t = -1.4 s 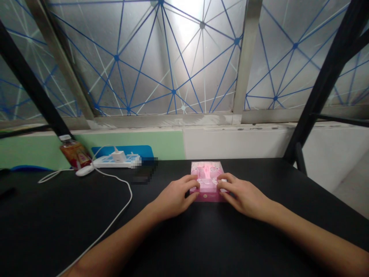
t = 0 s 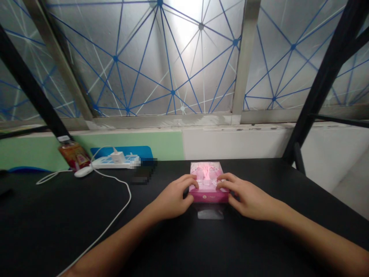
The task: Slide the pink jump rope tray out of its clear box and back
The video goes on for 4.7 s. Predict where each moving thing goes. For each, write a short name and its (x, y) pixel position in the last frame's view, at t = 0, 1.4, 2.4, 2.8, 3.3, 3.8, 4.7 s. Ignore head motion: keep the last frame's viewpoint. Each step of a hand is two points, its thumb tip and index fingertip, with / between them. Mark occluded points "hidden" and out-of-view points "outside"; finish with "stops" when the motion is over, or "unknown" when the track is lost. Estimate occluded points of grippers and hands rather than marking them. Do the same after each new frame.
clear plastic box: (207, 181) (207, 178) (210, 166) stops
pink and white cardboard tray: (208, 187) (209, 193) (213, 217) (216, 229) (216, 229) (216, 229) (216, 222)
pink jump rope: (207, 175) (208, 180) (213, 202) (215, 213) (215, 213) (213, 212) (215, 203)
left hand: (189, 196)/(199, 192) (196, 189)/(202, 187) (199, 174)/(201, 169) (198, 191)/(198, 184) (199, 205)/(200, 194) (199, 202)/(199, 192) (206, 195)/(207, 189)
right hand: (231, 198)/(217, 191) (225, 206)/(216, 186) unknown

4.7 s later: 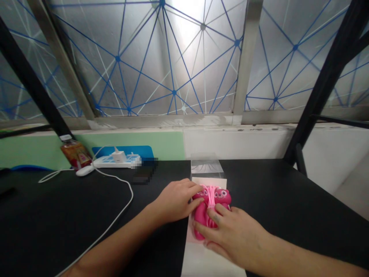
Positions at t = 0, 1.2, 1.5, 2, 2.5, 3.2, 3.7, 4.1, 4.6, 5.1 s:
clear plastic box: (206, 168) (203, 171) (207, 174) (208, 177) (207, 178) (208, 183) (206, 184) stops
pink and white cardboard tray: (212, 227) (212, 226) (213, 213) (210, 216) (209, 200) (209, 192) (207, 191) stops
pink jump rope: (211, 209) (208, 211) (209, 199) (209, 195) (207, 184) (207, 181) (205, 179) stops
left hand: (202, 200)/(204, 194) (190, 185)/(193, 179) (192, 192)/(199, 187) (190, 193)/(199, 190) (192, 193)/(200, 187) (197, 213)/(201, 190) (191, 200)/(198, 194) (190, 198)/(197, 192) (190, 198)/(196, 192) (194, 201)/(197, 192)
right hand: (206, 246)/(195, 225) (209, 247)/(203, 231) (208, 221)/(202, 206) (213, 274)/(201, 249) (215, 249)/(202, 225) (222, 201)/(218, 182) (227, 202)/(220, 195) (226, 199)/(221, 193) (219, 223)/(214, 205) (221, 199)/(217, 193)

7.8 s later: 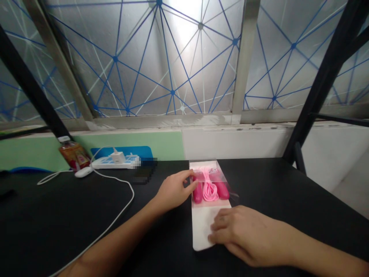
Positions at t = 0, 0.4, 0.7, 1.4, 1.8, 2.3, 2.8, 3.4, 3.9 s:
pink and white cardboard tray: (210, 202) (215, 227) (210, 230) (210, 230) (210, 230) (210, 230) (210, 230) (214, 219) (214, 225)
pink jump rope: (209, 186) (213, 211) (211, 215) (209, 215) (209, 215) (210, 216) (209, 216) (211, 207) (211, 210)
left hand: (197, 183)/(197, 177) (194, 175)/(195, 170) (192, 177)/(195, 168) (195, 203)/(195, 195) (191, 208)/(191, 199) (196, 205)/(195, 197) (195, 204)/(195, 195) (199, 191)/(198, 184) (192, 183)/(194, 178)
right hand: (227, 247)/(209, 253) outside (223, 202)/(219, 204) (218, 204)/(216, 197) (217, 203)/(213, 195) (221, 205)/(214, 195) (216, 205)/(215, 197) (208, 240)/(198, 213) (212, 254)/(200, 221)

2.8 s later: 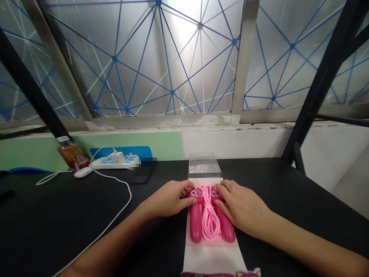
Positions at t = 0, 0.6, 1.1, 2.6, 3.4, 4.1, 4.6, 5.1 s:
clear plastic box: (204, 167) (204, 167) (205, 166) (209, 173) (207, 176) (205, 182) stops
pink and white cardboard tray: (211, 227) (215, 216) (215, 221) (213, 212) (209, 197) (206, 188) stops
pink jump rope: (210, 212) (212, 204) (212, 206) (211, 190) (207, 183) (205, 177) stops
left hand: (196, 201)/(196, 192) (200, 188)/(199, 182) (193, 181)/(195, 176) (192, 190)/(200, 188) (193, 191)/(197, 191) (192, 196)/(196, 190) (188, 199)/(194, 191) (192, 198)/(195, 190)
right hand: (217, 201)/(215, 194) (209, 235)/(199, 210) (213, 249)/(201, 218) outside/(208, 241) (226, 232)/(208, 216) (224, 198)/(220, 185) (228, 202)/(219, 189) (225, 197)/(223, 189)

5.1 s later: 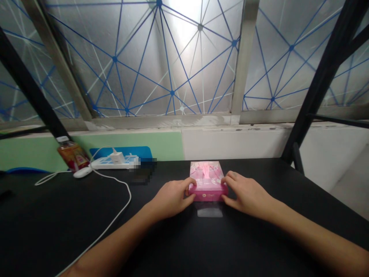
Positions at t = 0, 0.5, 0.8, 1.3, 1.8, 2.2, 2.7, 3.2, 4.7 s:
pink and white cardboard tray: (208, 185) (208, 185) (208, 185) (207, 186) (207, 186) (206, 186) (207, 186) (207, 186) (209, 194)
left hand: (193, 196)/(196, 189) (194, 196)/(197, 188) (195, 195)/(197, 188) (196, 194)/(197, 190) (196, 193)/(199, 186) (193, 195)/(197, 191) (192, 195)/(197, 190) (194, 193)/(199, 188) (196, 185)/(200, 179)
right hand: (226, 196)/(224, 188) (225, 200)/(220, 201) (223, 220)/(215, 201) (224, 196)/(217, 192) (222, 193)/(219, 191) (224, 195)/(219, 191) (226, 196)/(220, 191) (222, 191)/(219, 190) (220, 229)/(205, 227)

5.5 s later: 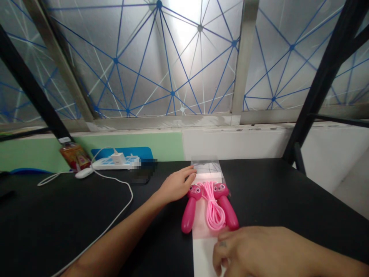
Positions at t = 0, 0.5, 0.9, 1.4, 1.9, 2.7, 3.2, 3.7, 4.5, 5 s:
pink and white cardboard tray: (213, 224) (220, 233) (210, 234) (210, 234) (210, 234) (210, 234) (214, 223) (213, 229) (211, 211) (210, 217)
pink jump rope: (212, 206) (219, 218) (210, 218) (209, 219) (208, 220) (208, 219) (211, 209) (209, 214) (208, 196) (209, 195)
left hand: (195, 175)/(198, 172) (197, 174)/(198, 165) (192, 209)/(196, 194) (194, 209)/(196, 197) (195, 208)/(197, 197) (196, 208)/(197, 198) (198, 191)/(199, 183) (192, 186)/(193, 180) (191, 195)/(196, 192) (190, 192)/(197, 190)
right hand: outside outside (222, 207)/(216, 197) (219, 208)/(215, 202) (218, 210)/(215, 203) (215, 211)/(212, 194) (208, 247)/(198, 220) (211, 263)/(199, 232) (208, 215)/(204, 194) outside/(209, 262)

